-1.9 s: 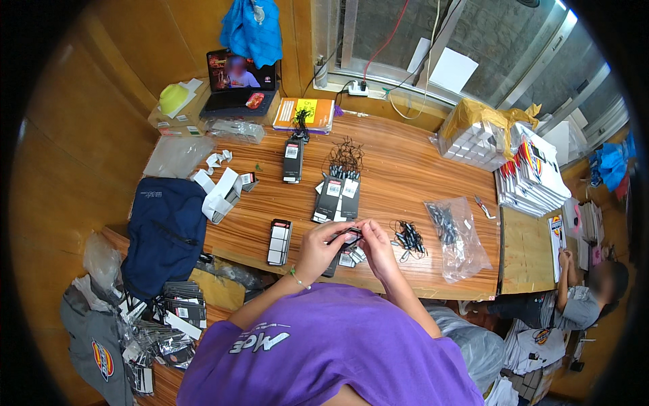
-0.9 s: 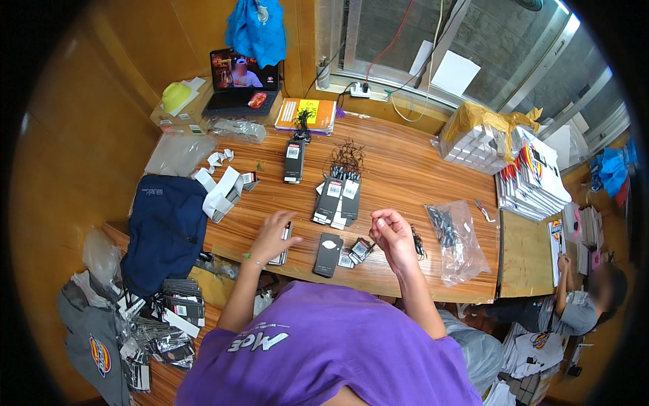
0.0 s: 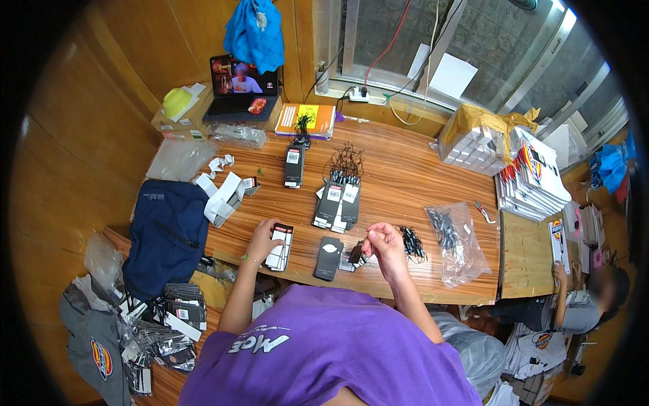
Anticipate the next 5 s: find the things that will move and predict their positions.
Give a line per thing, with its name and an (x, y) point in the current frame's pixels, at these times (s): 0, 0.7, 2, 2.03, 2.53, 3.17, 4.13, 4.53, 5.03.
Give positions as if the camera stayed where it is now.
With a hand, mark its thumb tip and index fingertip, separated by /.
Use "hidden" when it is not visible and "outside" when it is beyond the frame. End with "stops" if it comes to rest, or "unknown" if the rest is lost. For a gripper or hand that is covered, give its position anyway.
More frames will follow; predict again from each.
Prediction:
black hang tag with barcode label and string: (357, 253) (350, 263) (342, 265) (342, 265) (343, 256) (345, 253) (346, 255) (342, 253) (338, 258)
narrow black and white tag: (279, 247) (282, 249) (339, 263) (339, 262) (336, 252) (335, 250) (337, 257) (340, 251) hidden
left hand: (282, 243)/(278, 222) (284, 235)/(283, 225) (344, 247)/(343, 239) (344, 247)/(343, 239) (343, 236)/(345, 226) (345, 235)/(347, 228) (345, 241)/(348, 234) (343, 242)/(349, 237) (336, 233)/(333, 228)
right hand: (369, 232)/(367, 229) (350, 246)/(347, 239) (350, 241)/(352, 241) (350, 242)/(352, 241) (347, 232)/(351, 231) (351, 232)/(351, 226) (350, 237)/(350, 237) (363, 229)/(359, 233) (397, 208)/(392, 211)

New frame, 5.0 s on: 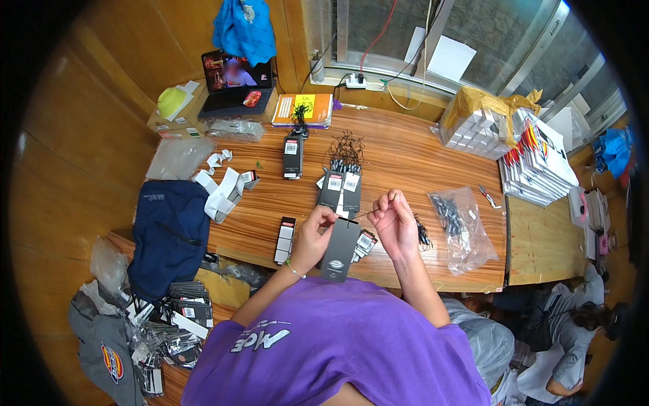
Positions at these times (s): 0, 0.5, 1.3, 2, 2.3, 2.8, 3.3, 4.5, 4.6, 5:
black hang tag with barcode label and string: (340, 250) (350, 237) (352, 247) (348, 233) (351, 241) (348, 241) (346, 237) (350, 243) (344, 244) (361, 233)
left hand: (337, 224)/(333, 219) (351, 230)/(348, 227) (352, 237)/(356, 227) (342, 227)/(345, 215) (345, 231)/(349, 220) (350, 237)/(354, 228) (348, 229)/(354, 221) (328, 204)/(328, 195) (339, 214)/(336, 198) (369, 238)/(357, 207)
right hand: (398, 195)/(393, 199) (388, 197)/(381, 201) (401, 195)/(395, 199) (359, 222)/(360, 224) (356, 225)/(357, 227) (357, 226)/(362, 224) (359, 225)/(361, 220) (360, 212)/(353, 222) (372, 201)/(363, 210) (387, 193)/(379, 194)

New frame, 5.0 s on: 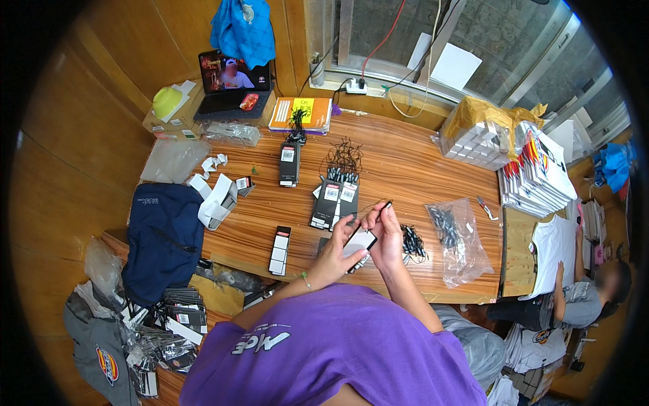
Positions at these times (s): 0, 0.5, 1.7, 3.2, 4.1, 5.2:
black hang tag with barcode label and string: (357, 247) (343, 219) (327, 204) stops
black hang tag with logo: (323, 249) (323, 249) (326, 254) (332, 261) (357, 283) (353, 275)
small barcode label: hidden (360, 252) (360, 252) (344, 262) (353, 280) (352, 268)
black tag string: hidden hidden hidden hidden (407, 249) (395, 233)
left hand: (365, 252)/(354, 220) (336, 213)/(336, 205) (326, 259)/(322, 237) (329, 251)/(328, 239) (351, 270)/(357, 266) (349, 256)/(350, 255)
right hand: (386, 208)/(377, 208) (373, 184)/(363, 185) (359, 207)/(360, 203) (346, 256)/(351, 249) (407, 256)/(411, 251) (410, 229)/(411, 222)

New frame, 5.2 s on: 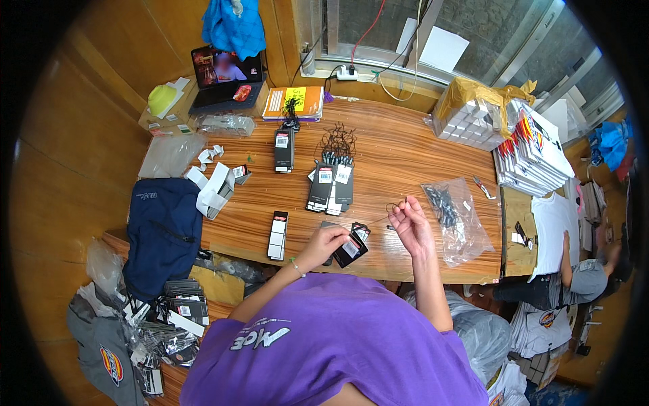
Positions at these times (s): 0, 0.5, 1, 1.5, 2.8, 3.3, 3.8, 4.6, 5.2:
black hang tag with logo: (350, 249) (345, 220) (342, 224) (342, 225) (340, 230) (341, 230) (348, 217) (348, 219) (349, 231)
small barcode label: (350, 248) (344, 218) (344, 219) (345, 220) hidden hidden (349, 212) stops
black tag string: (391, 210) (367, 223) (353, 215) (353, 213) (351, 212) (352, 214) (360, 218) stops
left hand: (347, 236)/(348, 236) (338, 210)/(337, 205) (340, 214)/(336, 213) (341, 214)/(340, 210) (345, 222)/(345, 214) (345, 218)/(348, 210) (343, 211)/(345, 201) (346, 214)/(347, 207) (352, 222)/(353, 213)
right hand: (406, 206)/(407, 198) (367, 212)/(367, 215) (354, 216)/(358, 217) (355, 216)/(359, 216) (356, 213)/(354, 217) (352, 213)/(350, 217) (358, 215)/(359, 220) stops

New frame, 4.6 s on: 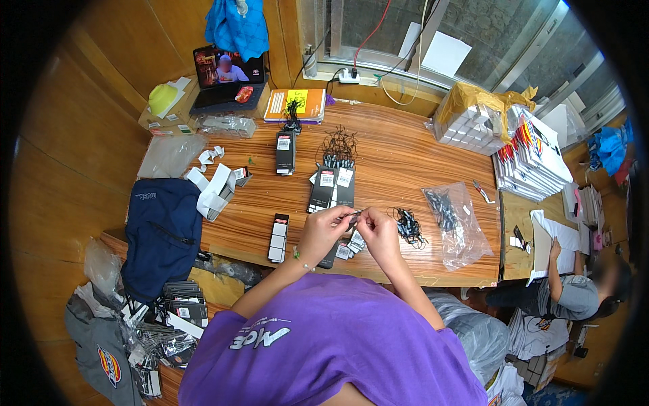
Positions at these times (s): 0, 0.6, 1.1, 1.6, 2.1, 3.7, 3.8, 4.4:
black tag string: (358, 218) (360, 219) (376, 229) (370, 226) (362, 214) (355, 214) (355, 214) (357, 209)
right hand: (361, 220)/(363, 222) (360, 218)/(363, 220) (380, 210)/(378, 214) (369, 213)/(370, 217) (362, 212)/(366, 214) (356, 212)/(359, 213) (356, 213)/(359, 213) (358, 207)/(358, 211)

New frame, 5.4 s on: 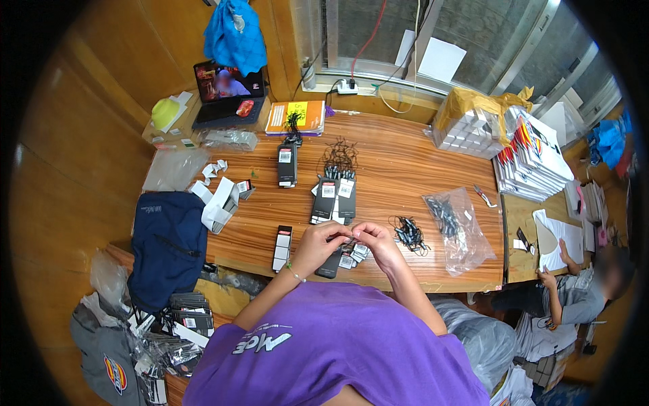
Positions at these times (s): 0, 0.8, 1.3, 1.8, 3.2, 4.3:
black hang tag with logo: (348, 244) (365, 248) (360, 247) (339, 254) (348, 255) (347, 256)
black tag string: (353, 238) (376, 232) (369, 234) (337, 234) (349, 233) (348, 237)
narrow black and white tag: (282, 249) (282, 249) (283, 250) (321, 250) (339, 248) (338, 253)
left hand: (345, 239)/(348, 234) (285, 241)/(285, 224) (284, 237)/(282, 222) (322, 235)/(320, 224) (342, 236)/(345, 229) (342, 238)/(348, 233)
right hand: (358, 229)/(355, 232) (386, 218)/(381, 216) (376, 224)/(372, 223) (339, 238)/(339, 237) (349, 235)/(352, 225) (345, 237)/(349, 228)

